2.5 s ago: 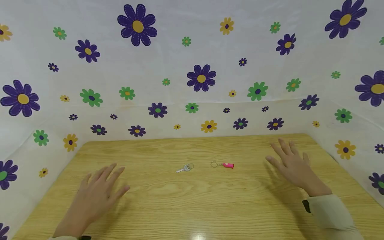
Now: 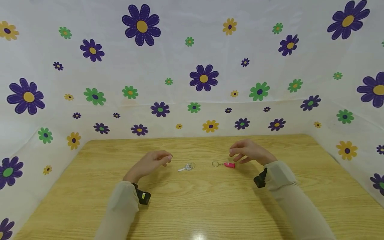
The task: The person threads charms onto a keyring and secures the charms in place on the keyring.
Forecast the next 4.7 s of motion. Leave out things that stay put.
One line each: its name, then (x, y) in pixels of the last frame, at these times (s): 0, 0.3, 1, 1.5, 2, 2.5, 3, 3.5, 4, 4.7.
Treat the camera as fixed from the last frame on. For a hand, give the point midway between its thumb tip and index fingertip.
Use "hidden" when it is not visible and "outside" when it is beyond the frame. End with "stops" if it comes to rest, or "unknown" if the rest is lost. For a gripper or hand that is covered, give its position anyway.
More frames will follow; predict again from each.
left hand: (173, 156) (177, 155) (181, 154) (184, 154) (188, 158) (189, 164) (191, 165) (187, 164) (191, 163) (191, 164)
right hand: (230, 151) (227, 151) (225, 153) (224, 154) (222, 159) (222, 162) (224, 164) (223, 159) stops

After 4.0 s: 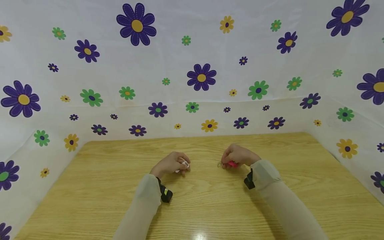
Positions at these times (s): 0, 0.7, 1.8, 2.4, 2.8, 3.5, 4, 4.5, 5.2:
silver key with small ring: (185, 165) (186, 167) (194, 164) (198, 165) (197, 164) (194, 162) (195, 163) (195, 163) (197, 160)
pink charm keychain with ring: (231, 164) (230, 163) (220, 167) (216, 168) (217, 168) (218, 166) stops
left hand: (190, 163) (189, 165) (196, 161) (200, 163) (199, 162) (199, 160) (199, 162) (197, 162) (200, 158)
right hand: (223, 162) (221, 160) (211, 164) (208, 165) (208, 165) (208, 162) (208, 160) (206, 159) (208, 157)

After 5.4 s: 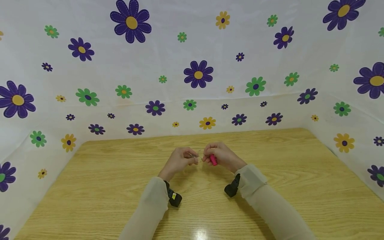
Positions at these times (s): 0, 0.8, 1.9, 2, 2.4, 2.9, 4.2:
left hand: (199, 157) (198, 155) (199, 155) (198, 155) (197, 153) (196, 151) (190, 152)
right hand: (205, 153) (205, 156) (205, 153) (205, 153) (204, 153) (204, 150) (217, 152)

